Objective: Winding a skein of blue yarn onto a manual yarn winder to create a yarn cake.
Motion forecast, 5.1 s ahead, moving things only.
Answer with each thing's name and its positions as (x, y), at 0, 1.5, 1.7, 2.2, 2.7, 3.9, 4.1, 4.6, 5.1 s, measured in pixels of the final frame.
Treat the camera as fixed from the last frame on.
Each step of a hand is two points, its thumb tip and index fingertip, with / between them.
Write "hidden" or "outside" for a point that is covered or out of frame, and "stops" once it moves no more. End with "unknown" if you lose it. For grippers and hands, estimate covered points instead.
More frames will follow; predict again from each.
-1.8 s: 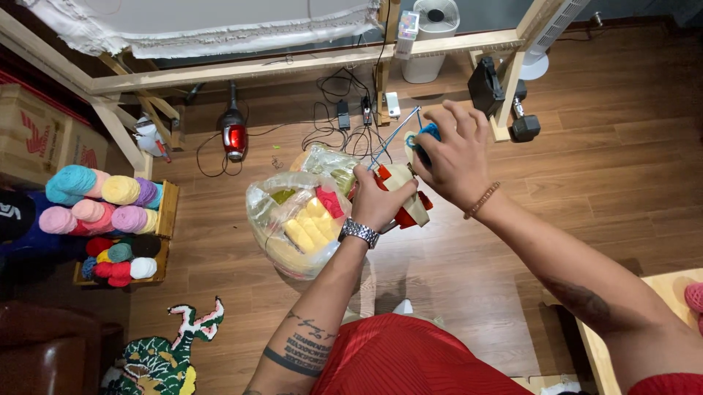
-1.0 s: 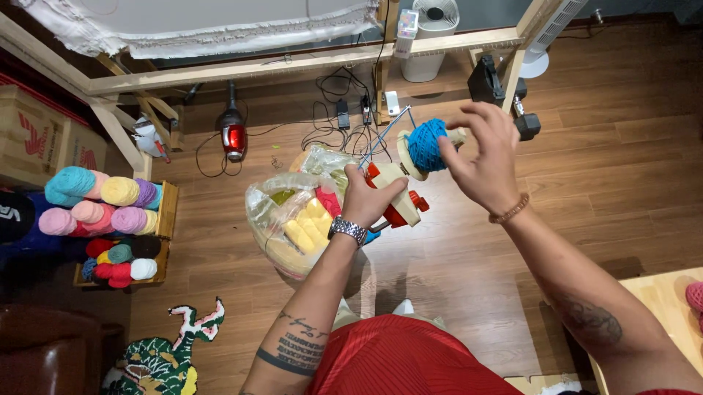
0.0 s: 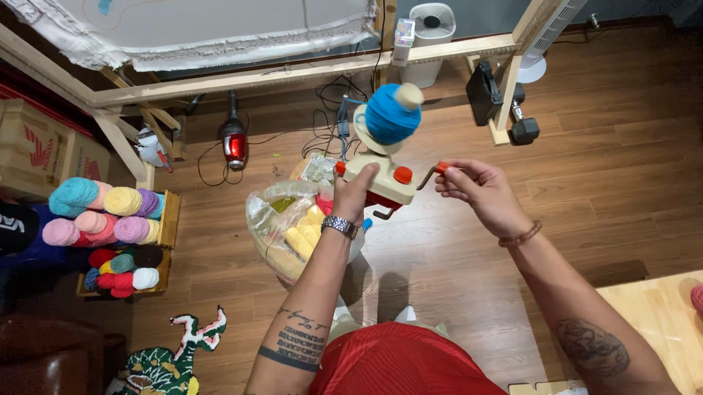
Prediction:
cream and red yarn winder with blue yarn cake: (381, 160) (369, 157) (377, 165) (373, 155) (375, 160) (387, 159) (383, 160) (386, 155) (385, 145)
loose blue yarn skein: (367, 224) (370, 241) (358, 252) (363, 240) (369, 226) (393, 228) (393, 224) (393, 220) hidden
left hand: (376, 167)/(356, 162) (362, 167)/(362, 158) (370, 174)/(369, 163) (363, 161)/(364, 155) (370, 170)/(368, 161) (382, 166)/(381, 163) (378, 167)/(378, 162) (373, 163)/(377, 155) (376, 155)/(376, 147)
right hand: (450, 171)/(439, 167) (419, 192)/(413, 185) (438, 161)/(431, 155) (415, 200)/(410, 194) (439, 168)/(434, 159) (444, 168)/(441, 160) (450, 163)/(447, 155) (439, 173)/(435, 168) (427, 202)/(422, 195)

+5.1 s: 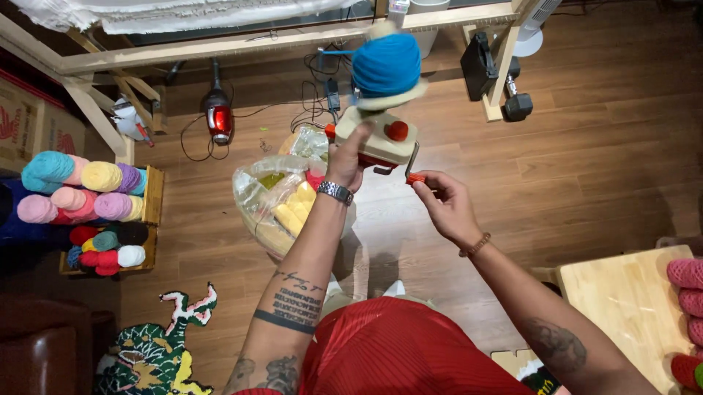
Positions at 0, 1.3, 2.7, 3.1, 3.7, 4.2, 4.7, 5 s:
cream and red yarn winder with blue yarn cake: (379, 118) (369, 128) (374, 121) (377, 122) (380, 144) (377, 145) (366, 135) (375, 137)
loose blue yarn skein: hidden hidden (369, 209) (366, 217) (364, 229) (351, 249) hidden hidden
left hand: (369, 129)/(369, 122) (358, 140)/(359, 130) (359, 139)/(359, 127) (365, 138)/(362, 126) (375, 153)/(371, 145) (369, 155)/(367, 146) (361, 146)/(362, 138) (367, 151)/(364, 143)
right hand: (422, 179)/(416, 173) (420, 164)/(417, 159) (424, 142)/(421, 137) (439, 153)/(432, 148) (444, 143)/(438, 140) (432, 149)/(428, 145) (415, 177)/(410, 172) (439, 132)/(435, 127)

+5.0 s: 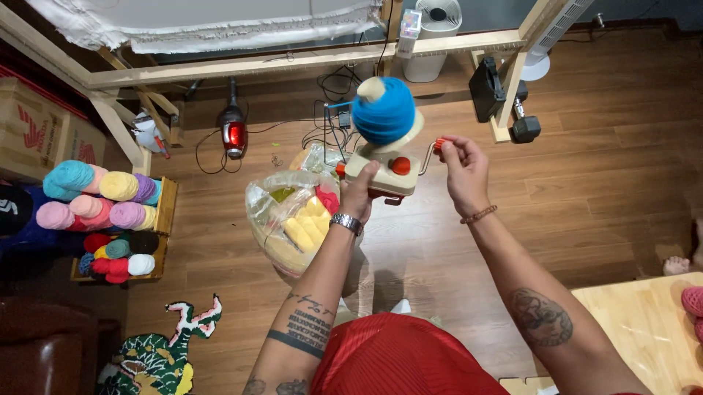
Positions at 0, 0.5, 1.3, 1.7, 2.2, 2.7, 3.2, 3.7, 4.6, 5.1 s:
cream and red yarn winder with blue yarn cake: (382, 151) (391, 150) (373, 160) (365, 150) (375, 149) (379, 143) (369, 140) (382, 145) (367, 137) (391, 145)
loose blue yarn skein: hidden hidden hidden hidden hidden hidden hidden hidden (376, 230) (364, 221)
left hand: (374, 165)/(371, 158) (377, 163)/(377, 154) (367, 171)/(367, 163) (359, 162)/(360, 154) (367, 161)/(366, 148) (367, 159)/(367, 146) (365, 154)/(365, 145) (375, 160)/(372, 148) (365, 148)/(363, 135) (377, 157)/(379, 146)
right hand: (444, 148)/(440, 144) (433, 171)/(430, 168) (434, 157)/(430, 153) (418, 196)/(415, 188) (442, 143)/(439, 137) (426, 173)/(424, 166) (420, 191)/(417, 185) (445, 168)/(441, 162) (423, 187)/(420, 180) (452, 147)/(450, 140)

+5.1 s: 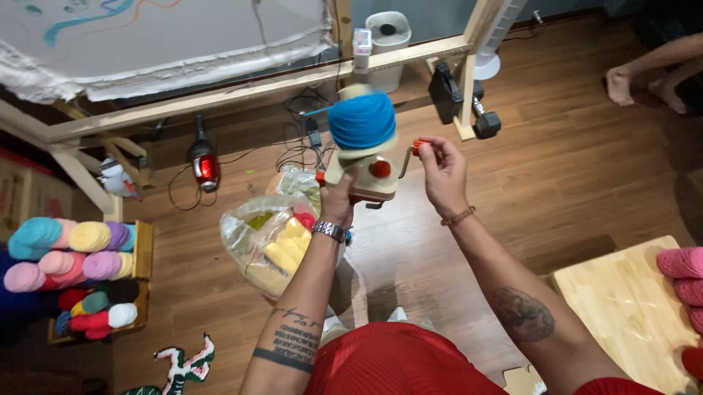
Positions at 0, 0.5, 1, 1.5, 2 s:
cream and red yarn winder with blue yarn cake: (364, 159) (356, 159) (358, 159) (353, 160) (348, 161)
loose blue yarn skein: (348, 236) (357, 223) (365, 210) (301, 184) hidden
left hand: (352, 173)/(352, 162) (344, 171)/(344, 160) (349, 172)/(347, 159) (343, 171)/(340, 159) (324, 162)/(345, 154)
right hand: (420, 153)/(417, 148) (397, 200)/(393, 194) (417, 140)/(414, 135) (418, 160)/(415, 152) (405, 165)/(403, 149)

